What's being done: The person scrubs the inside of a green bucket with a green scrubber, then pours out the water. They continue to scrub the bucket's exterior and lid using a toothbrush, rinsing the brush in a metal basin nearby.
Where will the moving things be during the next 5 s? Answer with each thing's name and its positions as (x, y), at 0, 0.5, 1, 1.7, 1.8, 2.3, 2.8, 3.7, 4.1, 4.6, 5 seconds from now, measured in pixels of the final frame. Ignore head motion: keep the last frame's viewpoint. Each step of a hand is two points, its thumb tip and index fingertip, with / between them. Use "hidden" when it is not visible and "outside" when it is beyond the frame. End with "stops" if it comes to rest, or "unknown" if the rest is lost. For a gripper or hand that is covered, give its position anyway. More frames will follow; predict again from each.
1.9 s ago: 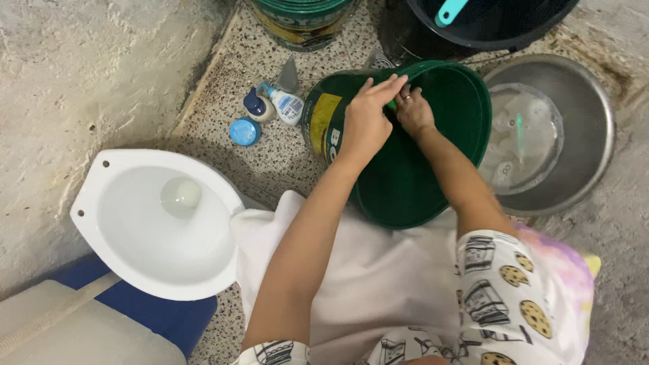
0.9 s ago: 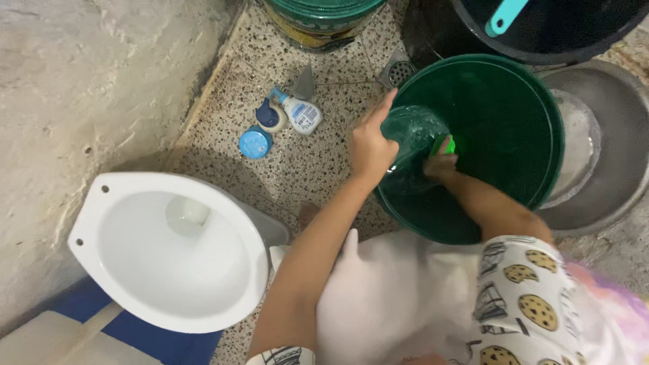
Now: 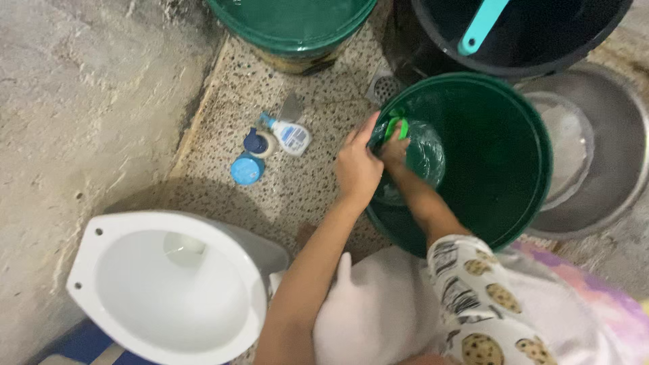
green bucket with yellow label: (456, 164) (450, 169) (449, 167) (450, 166) (446, 171) (455, 164) (453, 164) (462, 167) (465, 160) (463, 151) (449, 190)
green scrub brush: (396, 130) (391, 195) (394, 135) (397, 155) (398, 158) (400, 172) (375, 142) (454, 93) (573, 100) (604, 147) outside
left hand: (367, 150)/(375, 113) (369, 156)/(379, 113) (366, 156)/(374, 115) (366, 155)/(375, 112) (366, 156)/(377, 114) (369, 153)/(378, 111) (381, 144)/(378, 110) (377, 115)/(371, 100) (468, 228)/(450, 200) (455, 208)/(458, 205) (459, 208)/(453, 194)
right hand: (374, 146)/(394, 121) (406, 211)/(386, 199) (370, 149)/(396, 124) (353, 164)/(351, 152) (366, 178)/(362, 165) (403, 187)/(402, 152) (367, 147)/(367, 135) (439, 102)/(470, 74) (549, 98)/(596, 63) (582, 145)/(643, 121) (628, 182)/outside

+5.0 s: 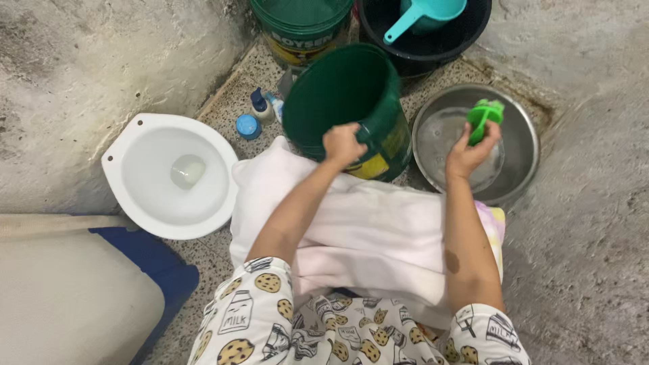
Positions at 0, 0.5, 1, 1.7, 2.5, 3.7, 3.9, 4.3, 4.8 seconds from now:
green bucket with yellow label: (348, 114) (382, 116) (384, 113) (396, 114) (357, 128) (364, 132) stops
green scrub brush: (483, 120) (482, 138) (509, 152) (518, 138) (485, 157) (466, 138) stops
left hand: (365, 145)/(361, 134) (339, 128)/(335, 124) (341, 133)/(338, 128) (337, 136)/(335, 132) (316, 132)/(311, 125) (280, 185)/(266, 185) (258, 168)/(250, 171) (280, 260)/(265, 230) (237, 330)/(253, 317)
right hand: (467, 127)/(485, 122) (469, 146)/(482, 141) (495, 167)/(502, 154) (503, 147)/(518, 138) (487, 156)/(510, 145) (453, 226)/(457, 230) (525, 242)/(525, 242) (458, 280)/(457, 274) (446, 348)/(435, 327)

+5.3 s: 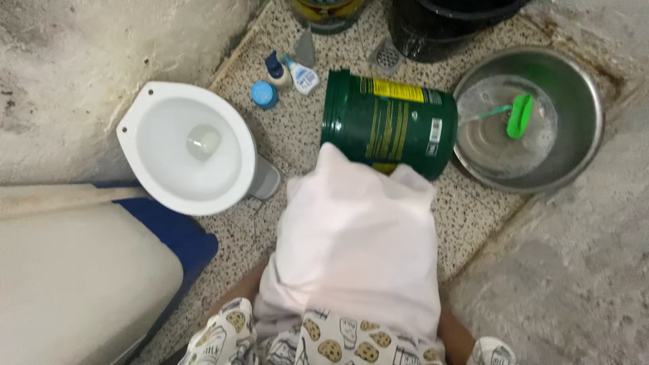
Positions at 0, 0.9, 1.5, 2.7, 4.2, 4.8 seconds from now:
green bucket with yellow label: (389, 124) (389, 124) (354, 94) (388, 42) (335, 39) (348, 48)
green scrub brush: (519, 116) (519, 116) (519, 116) (490, 107) (320, 73) (325, 72)
left hand: (302, 252)/(304, 252) (270, 185)/(273, 192) (305, 76)/(308, 84) (293, 48)/(287, 56) (300, 63)/(299, 75) (301, 66)/(301, 77)
right hand: (423, 241)/(427, 242) (456, 187)/(454, 197) (420, 98)/(433, 88) (464, 133)/(480, 121) (325, 107)/(336, 88) (324, 100)/(336, 88)

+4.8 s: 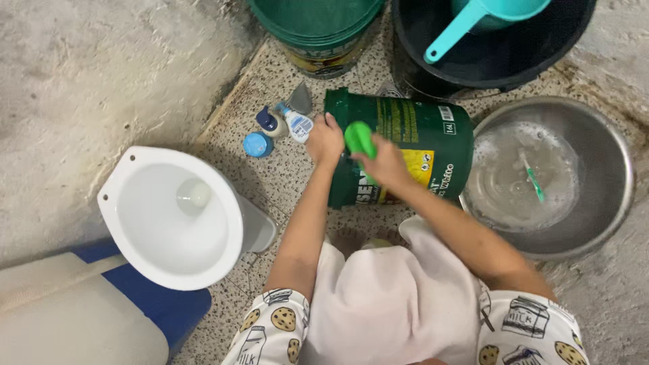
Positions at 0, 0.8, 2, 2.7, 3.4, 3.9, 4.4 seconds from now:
green bucket with yellow label: (400, 150) (398, 143) (392, 142) (391, 139) (388, 134) stops
green scrub brush: (361, 144) (375, 134) (414, 107) (493, 98) (493, 112) (493, 159) (498, 107)
left hand: (328, 113)/(326, 122) (330, 103)/(327, 113) (329, 103)/(325, 112) (347, 104)/(321, 108) (350, 106)/(324, 100) (350, 109)/(318, 102) (346, 105)/(317, 100)
right hand: (353, 152)/(365, 138) (354, 151)/(367, 136) (387, 127)/(400, 121) (460, 110)/(483, 107) (462, 119)/(479, 114) (463, 167)/(479, 160) (465, 117)/(483, 107)

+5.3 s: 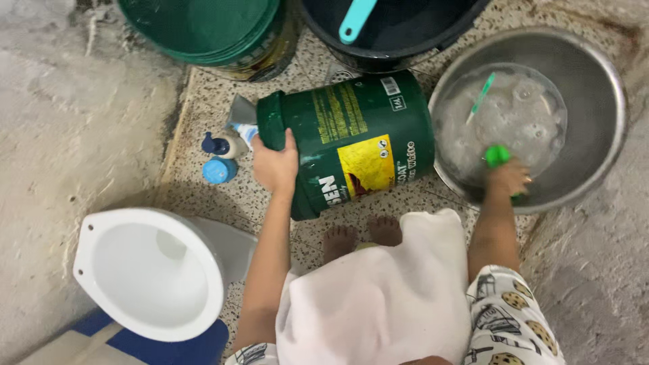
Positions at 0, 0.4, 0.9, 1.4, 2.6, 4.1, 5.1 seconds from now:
green bucket with yellow label: (348, 144) (347, 144) (346, 146) (355, 154) (349, 146) (344, 130) (336, 127)
green scrub brush: (501, 165) (464, 127) (312, 146) (340, 148) (298, 150) (447, 125) (447, 125)
left hand: (289, 132)/(259, 134) (288, 133)/(258, 137) (289, 133)/(260, 139) (269, 149)/(274, 152) (268, 153)/(274, 159) outside (285, 125)/(237, 119)
right hand: (483, 166)/(525, 156) (464, 133)/(467, 106) (315, 163)/(316, 122) (342, 166)/(355, 128) (300, 157)/(312, 119) (327, 113)/(323, 93) (436, 65)/(433, 59)

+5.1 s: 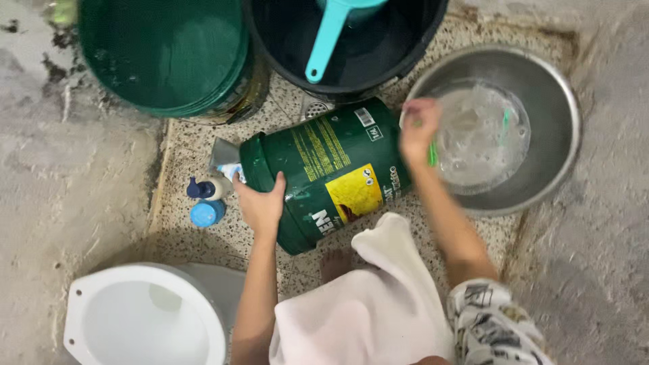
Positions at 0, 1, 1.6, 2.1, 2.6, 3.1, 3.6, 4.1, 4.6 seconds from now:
green bucket with yellow label: (327, 174) (346, 188) (268, 203) (224, 162) (202, 133) (209, 107) (229, 74) (166, 172) (163, 206)
green and white toothbrush: (505, 128) (457, 167) (455, 164) (449, 173) (434, 167) (335, 130) (309, 178) (266, 223) (254, 234)
left hand: (279, 176)/(234, 174) (298, 203)/(293, 194) (242, 262)/(230, 249) (199, 261)/(180, 242) (197, 228)/(198, 201) (198, 198)/(185, 171) (161, 215)/(118, 214) (189, 285)/(174, 273) (223, 287)/(209, 273)
right hand: (410, 115)/(407, 111) (432, 168)/(428, 161) (454, 164)/(451, 165) (446, 177)/(447, 169) (423, 168)/(419, 146) (356, 93)/(345, 113) (300, 126)/(302, 132) (266, 186)/(253, 175) (255, 204)/(242, 182)

